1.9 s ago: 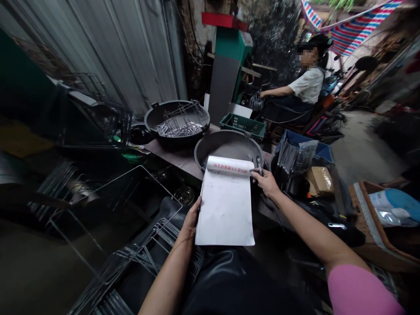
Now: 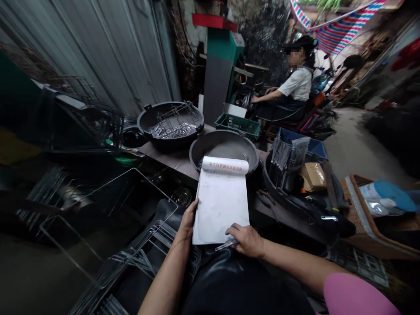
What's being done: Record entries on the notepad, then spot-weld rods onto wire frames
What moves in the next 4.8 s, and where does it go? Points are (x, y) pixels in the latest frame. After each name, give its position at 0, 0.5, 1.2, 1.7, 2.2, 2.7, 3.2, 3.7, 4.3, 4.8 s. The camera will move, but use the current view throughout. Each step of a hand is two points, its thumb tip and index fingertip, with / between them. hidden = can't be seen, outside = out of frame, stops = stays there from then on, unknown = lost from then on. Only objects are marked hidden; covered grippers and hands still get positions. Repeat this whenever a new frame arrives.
pen: (226, 245) (220, 248) (252, 185) (251, 146) (251, 159) (253, 156) (234, 214) (253, 156) (253, 188) (254, 187)
right hand: (231, 245)/(226, 235) (229, 245)/(222, 235) (261, 188)/(256, 182) (259, 148)/(256, 142) (259, 158)/(256, 154) (260, 155)/(258, 151) (240, 209)/(237, 205) (247, 155)/(250, 159) (256, 200)/(250, 195) (250, 190)/(252, 189)

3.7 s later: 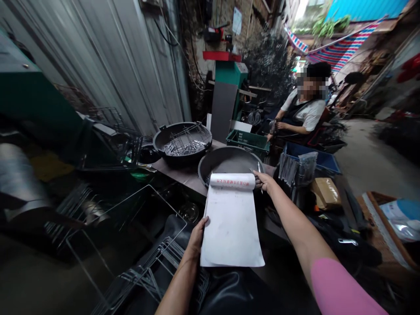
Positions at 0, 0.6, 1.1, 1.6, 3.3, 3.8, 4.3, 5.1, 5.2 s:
white paper notepad: (232, 220) (231, 221) (231, 222) (231, 224) outside outside hidden hidden hidden
pen: (259, 171) (260, 206) (261, 204) (256, 207) hidden hidden hidden hidden hidden
stack of rectangular wire frames: (151, 284) (151, 284) (151, 284) (151, 284) hidden hidden hidden outside outside
right hand: (253, 171)/(256, 175) (263, 219)/(257, 213) (258, 207)/(259, 206) (249, 215)/(247, 210) outside outside outside (162, 243)/(163, 237) (158, 244)/(160, 240)

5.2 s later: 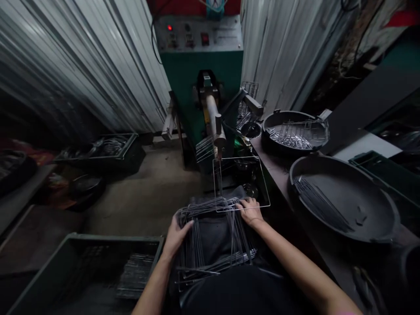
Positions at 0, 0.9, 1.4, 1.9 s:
stack of rectangular wire frames: (214, 241) (215, 243) (224, 240) (225, 244)
left hand: (190, 219)/(183, 209) (194, 224)/(191, 212) (203, 217)/(203, 214) (207, 219)/(210, 210)
right hand: (239, 204)/(239, 203) (228, 222)/(222, 199) (235, 209)/(233, 202) (235, 221)/(236, 199)

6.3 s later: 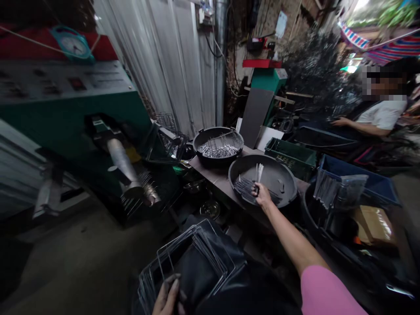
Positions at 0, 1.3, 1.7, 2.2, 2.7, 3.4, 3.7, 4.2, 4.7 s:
rectangular wire frame with cross rods: (192, 268) (168, 237) (170, 238) (164, 230) (161, 229) (155, 237) (145, 240) (147, 242) (143, 251)
bundle of short metal rods: (258, 178) (171, 283) (171, 280) (165, 271) (162, 265) (215, 203) (216, 213) (170, 268) (190, 248)
left hand: (179, 280)/(180, 274) (143, 252)/(150, 249) (143, 255)/(151, 251) (137, 250)/(145, 246) (137, 245)/(144, 242) (129, 254)/(134, 250) (120, 258)/(125, 253) (117, 261)/(125, 256) (110, 272)/(120, 267)
right hand: (254, 182)/(253, 181) (193, 268)/(171, 253) (191, 266)/(171, 256) (183, 261)/(166, 251) (179, 259)/(164, 248) (210, 201)/(208, 199) (208, 213)/(209, 209) (190, 254)/(171, 238) (190, 253)/(175, 250)

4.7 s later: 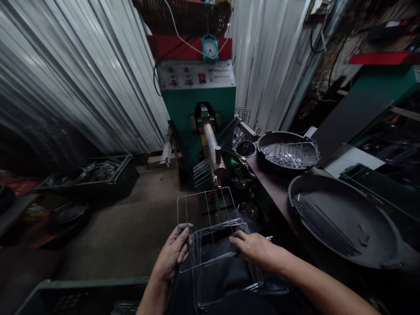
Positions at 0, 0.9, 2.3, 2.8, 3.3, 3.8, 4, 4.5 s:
rectangular wire frame with cross rods: (208, 225) (206, 227) (213, 236) (225, 219) (237, 218) (236, 213) (235, 212) (226, 225)
bundle of short metal rods: (243, 248) (226, 254) (241, 272) (260, 223) (234, 209) (228, 203) (227, 200) (231, 201)
left hand: (189, 229)/(192, 227) (188, 231)/(192, 229) (196, 236)/(199, 235) (227, 214)/(228, 204) (216, 213)/(207, 203) (208, 201)/(209, 200) (208, 198)/(208, 197) (200, 208)/(200, 207)
right hand: (242, 251)/(229, 240) (241, 252)/(236, 250) (257, 258)/(245, 251) (246, 233)/(245, 235) (238, 219)/(238, 223) (236, 211)/(235, 212) (235, 207)/(234, 208) (244, 205)/(236, 196)

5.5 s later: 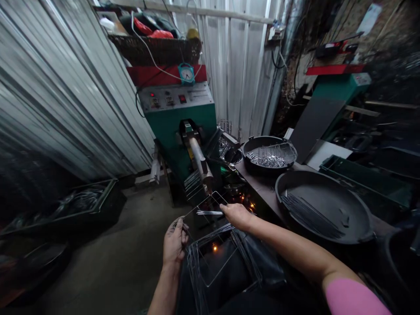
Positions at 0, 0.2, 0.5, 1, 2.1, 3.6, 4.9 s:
rectangular wire frame with cross rods: (210, 234) (208, 235) (217, 235) (234, 225) (220, 220) hidden hidden
stack of rectangular wire frames: (222, 270) (222, 270) (222, 270) (222, 270) (222, 270) (221, 273) (223, 278)
bundle of short metal rods: (213, 213) (219, 210) (242, 212) (259, 207) (244, 196) (269, 216) (237, 219)
left hand: (185, 219)/(185, 219) (184, 218)/(184, 218) (188, 213)/(189, 213) (212, 212)/(208, 216) (201, 209)/(197, 215) (188, 254)/(193, 242) (188, 249)/(192, 243)
right hand: (227, 213)/(220, 208) (229, 212)/(226, 207) (236, 216)/(235, 219) (252, 212)/(252, 214) (238, 203)/(240, 206) (260, 225)/(258, 221) (242, 229)/(240, 229)

